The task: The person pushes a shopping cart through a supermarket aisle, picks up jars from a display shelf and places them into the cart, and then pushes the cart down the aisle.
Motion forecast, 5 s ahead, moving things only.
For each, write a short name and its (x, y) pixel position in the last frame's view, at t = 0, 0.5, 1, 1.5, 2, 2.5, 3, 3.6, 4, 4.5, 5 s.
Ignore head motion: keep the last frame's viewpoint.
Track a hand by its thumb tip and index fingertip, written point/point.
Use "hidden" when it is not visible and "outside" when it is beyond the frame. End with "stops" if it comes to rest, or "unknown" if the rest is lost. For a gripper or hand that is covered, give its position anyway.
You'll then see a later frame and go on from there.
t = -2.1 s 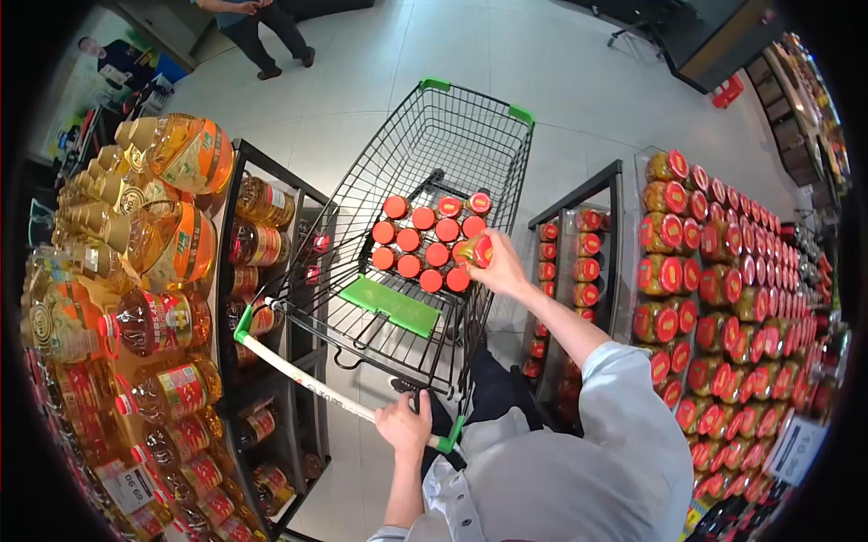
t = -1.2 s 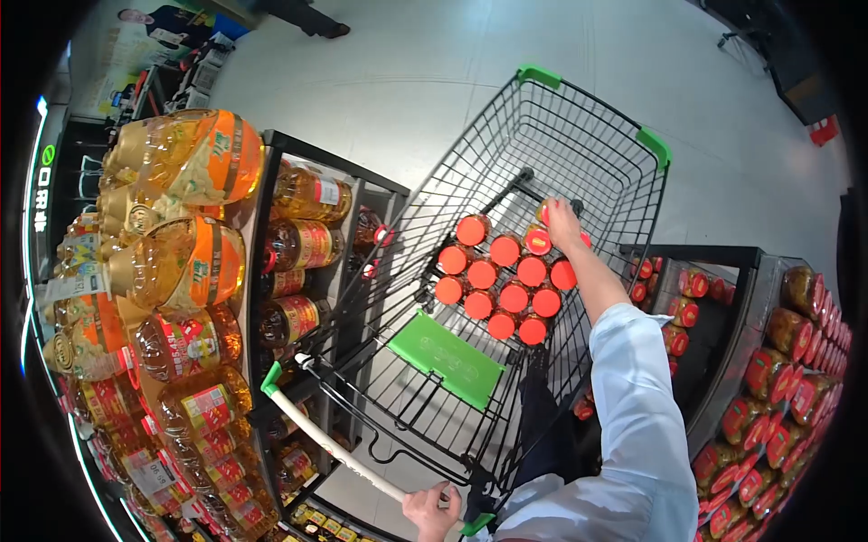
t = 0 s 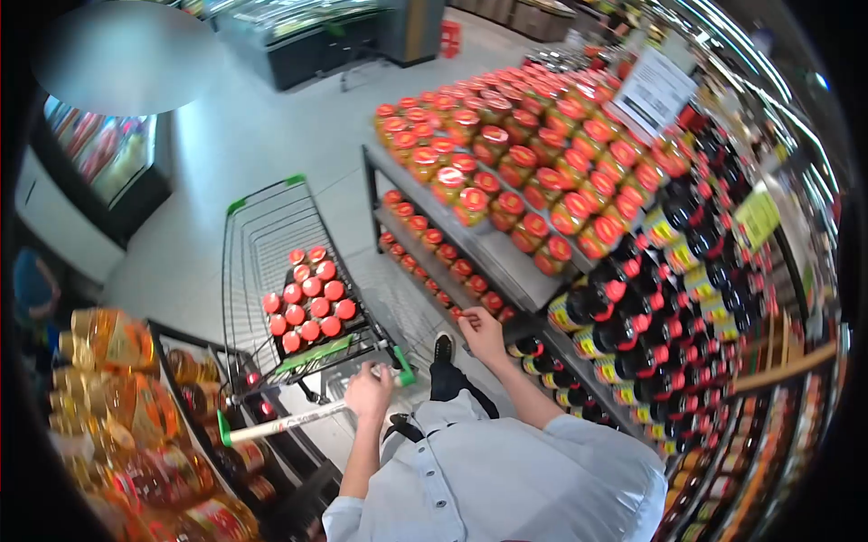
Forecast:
black wire shopping cart with green trim: (294, 298) (300, 289) (291, 283) (289, 289) (283, 298) (283, 298) (283, 298) (283, 298) (283, 298) (282, 282) (275, 272)
red-lidded jar of pickled peppers: (471, 206) (471, 206) (472, 210) (462, 233) (362, 335) (345, 343) (357, 342) (374, 372) (364, 344) (313, 269) (295, 234)
left hand: (383, 368)/(372, 365) (383, 366)/(373, 368) (381, 364)/(372, 367) (385, 364)/(375, 366) (383, 357)/(317, 337) (305, 368)/(346, 335) (372, 372)/(328, 334) (393, 390)/(335, 367) (388, 362)/(329, 344) (362, 358)/(346, 365) (362, 366)/(354, 366)
right hand: (462, 318)/(464, 314) (473, 243)/(495, 226) (462, 215)/(488, 188) (451, 236)/(482, 206) (352, 359)/(348, 305) (344, 329)/(337, 303) (358, 319)/(327, 304) (370, 380)/(361, 348) (356, 352)/(354, 322) (316, 272)/(307, 249) (296, 241)/(291, 224)

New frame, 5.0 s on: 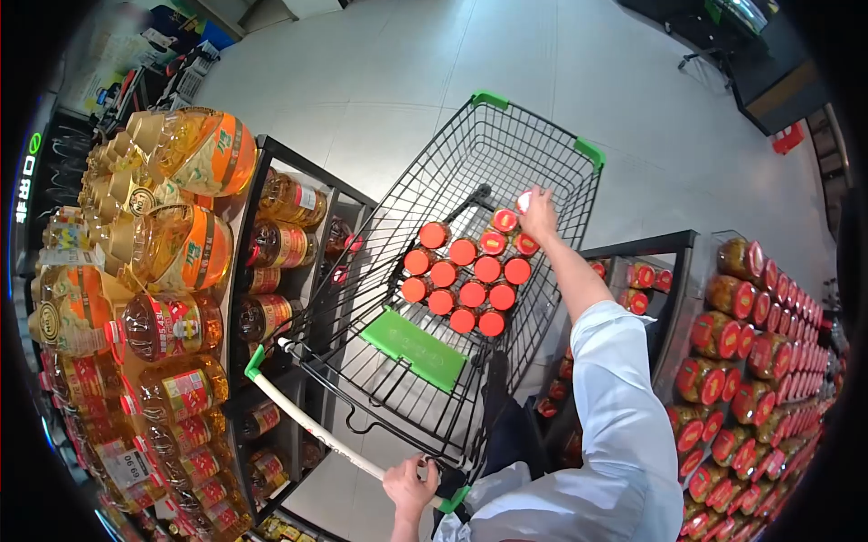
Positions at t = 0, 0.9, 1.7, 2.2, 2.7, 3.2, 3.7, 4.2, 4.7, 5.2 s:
black wire shopping cart with green trim: (457, 274) (452, 276) (449, 335) (449, 348) (454, 355) (460, 344) (461, 342) stops
red-lidded jar of pickled peppers: (528, 203) (532, 225) stops
left hand: (429, 462)/(422, 459) (428, 462)/(422, 458) (436, 489)/(438, 484) (434, 491)/(437, 482) (437, 503)/(437, 493) stops
right hand: (521, 217)/(535, 191) (502, 220)/(515, 211) (433, 507)/(439, 502) (430, 505)/(438, 499) (439, 524)/(449, 517) (681, 521)/(702, 534) (691, 501)/(716, 514) (710, 491)/(726, 493) (683, 509)/(703, 522) (675, 507)/(702, 519)

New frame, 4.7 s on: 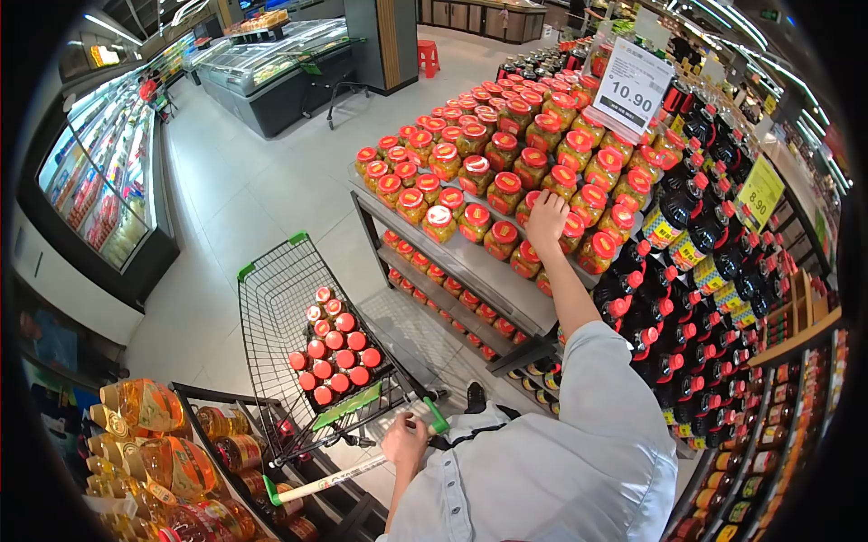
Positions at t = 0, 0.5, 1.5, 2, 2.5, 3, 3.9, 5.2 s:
black wire shopping cart with green trim: (316, 347) (317, 350) (312, 356) (312, 356) (312, 356) (312, 356) (297, 350) (287, 339)
red-lidded jar of pickled peppers: (505, 192) (530, 211) (405, 387) (394, 387) (380, 432) (410, 438) (351, 371) (301, 334)
left hand: (419, 420)/(411, 417) (419, 420)/(412, 418) (436, 401)/(376, 377) (353, 400)/(405, 378) (363, 420)/(390, 396) (430, 454)/(384, 426) (380, 430)/(374, 435) (383, 434)/(371, 430)
right hand: (532, 216)/(549, 190) (525, 224)/(537, 192) (416, 364)/(406, 355) (400, 374)/(410, 366) (401, 453)/(386, 420) (412, 439)/(403, 411) (361, 384)/(348, 367) (309, 338)/(296, 330)

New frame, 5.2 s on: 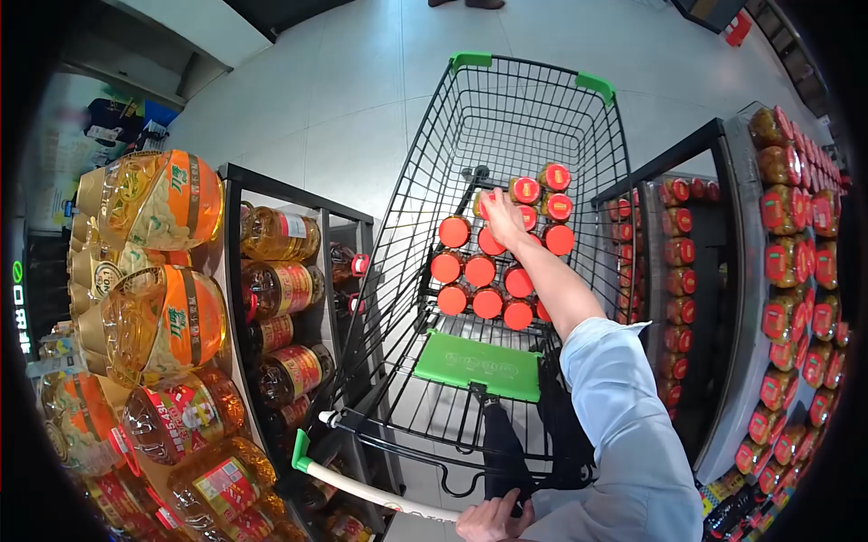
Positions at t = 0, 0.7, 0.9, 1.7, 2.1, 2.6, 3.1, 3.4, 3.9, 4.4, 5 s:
black wire shopping cart with green trim: (499, 251) (511, 250) (510, 249) (519, 259) (514, 261) (511, 257) (513, 249) (503, 245) stops
red-lidded jar of pickled peppers: (793, 459) (793, 459) (793, 459) (793, 459) (795, 457) (794, 456) hidden hidden outside outside outside
left hand: (523, 501)/(514, 489) (537, 498)/(527, 495) (540, 497)/(531, 495) (547, 502)/(533, 494) (547, 501)/(533, 494) (545, 500)/(532, 492) (546, 498)/(532, 491) outside outside outside outside
right hand: (493, 219)/(484, 193) (482, 307)/(484, 283) (546, 405)/(551, 375) (695, 524)/(715, 509) unknown

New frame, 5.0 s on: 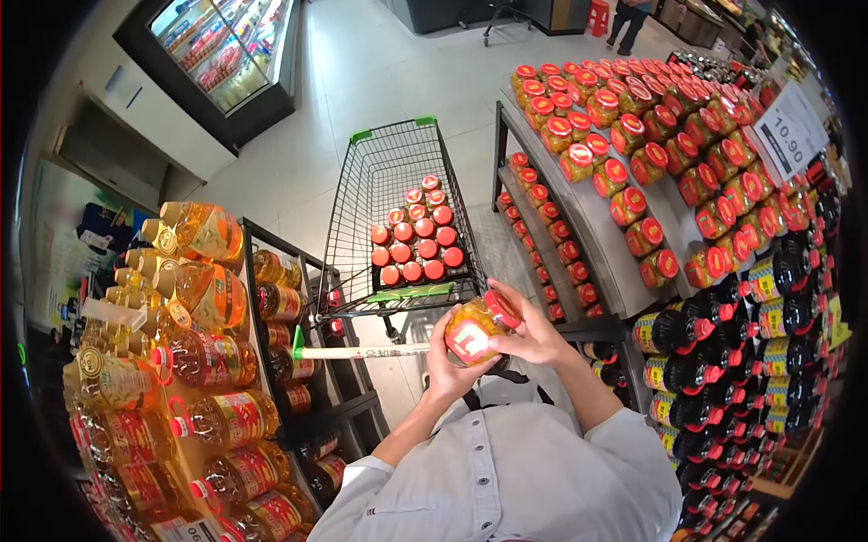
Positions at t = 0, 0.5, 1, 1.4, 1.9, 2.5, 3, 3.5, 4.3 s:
black wire shopping cart with green trim: (404, 233) (404, 233) (404, 233) (404, 230) (401, 226) (402, 229) (409, 235) (408, 230) (418, 255)
red-lidded jar of pickled peppers: (414, 196) (414, 196) (414, 196) (414, 196) (414, 196) (414, 196) (410, 198) (409, 201) (422, 223)
red-lidded jar of pickled peppers: (430, 184) (430, 184) (430, 184) (430, 184) (430, 184) (430, 184) (426, 186) (426, 188) (437, 208)
red-lidded jar of pickled peppers: (396, 217) (396, 217) (396, 217) (396, 217) (396, 217) (396, 217) (391, 219) (390, 222) (403, 247)
red-lidded jar of pickled peppers: (479, 329) (393, 387) (370, 286) (372, 207) (374, 210) (357, 200) (358, 226) (360, 236) (391, 267)
left hand: (499, 357)/(452, 312) (424, 404)/(381, 363) (364, 346)/(343, 323) (356, 324)/(352, 332) (352, 326)/(350, 325) (352, 326)/(350, 327) (342, 330)/(330, 317) (348, 334)/(336, 314) (374, 369)/(354, 351)
right hand: (489, 342)/(490, 283) (416, 394)/(413, 353) (389, 287)/(406, 264) (374, 216)/(390, 201) (374, 221)/(381, 208) (404, 227)/(413, 221) (452, 320)/(472, 303) (452, 325)/(471, 303) (472, 358)/(485, 328)

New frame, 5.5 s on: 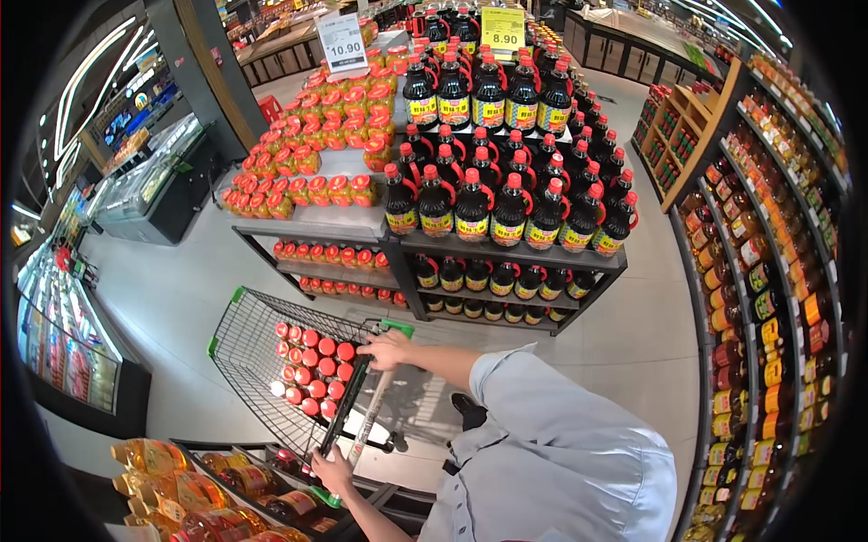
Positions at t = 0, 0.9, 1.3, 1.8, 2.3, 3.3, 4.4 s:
black wire shopping cart with green trim: (301, 370) (336, 368) (363, 358) (392, 370) (411, 397) (453, 396) (511, 375)
red-lidded jar of pickled peppers: (283, 348) (301, 353) (315, 356) (331, 362) (344, 370) (368, 375) (406, 378)
red-lidded jar of pickled peppers: (282, 329) (299, 335) (312, 337) (327, 342) (339, 351) (363, 355) (398, 356)
red-lidded jar of pickled peppers: (287, 373) (308, 380) (323, 383) (340, 388) (354, 398) (381, 402) (421, 403)
red-lidded jar of pickled peppers: (278, 389) (306, 393) (328, 390) (350, 400) (366, 419) (402, 423) (455, 412)
left hand: (335, 446)/(315, 449) (360, 458)/(344, 461) (390, 462)/(373, 468) (424, 464)/(404, 471) (454, 470)/(432, 477) (497, 472)/(472, 481) (547, 460)/(528, 472)
right hand: (373, 365)/(359, 352) (407, 375)/(390, 358) (435, 374)/(416, 359) (463, 372)/(447, 360) (489, 373)/(469, 359) (526, 379)/(504, 366) (573, 366)/(555, 356)

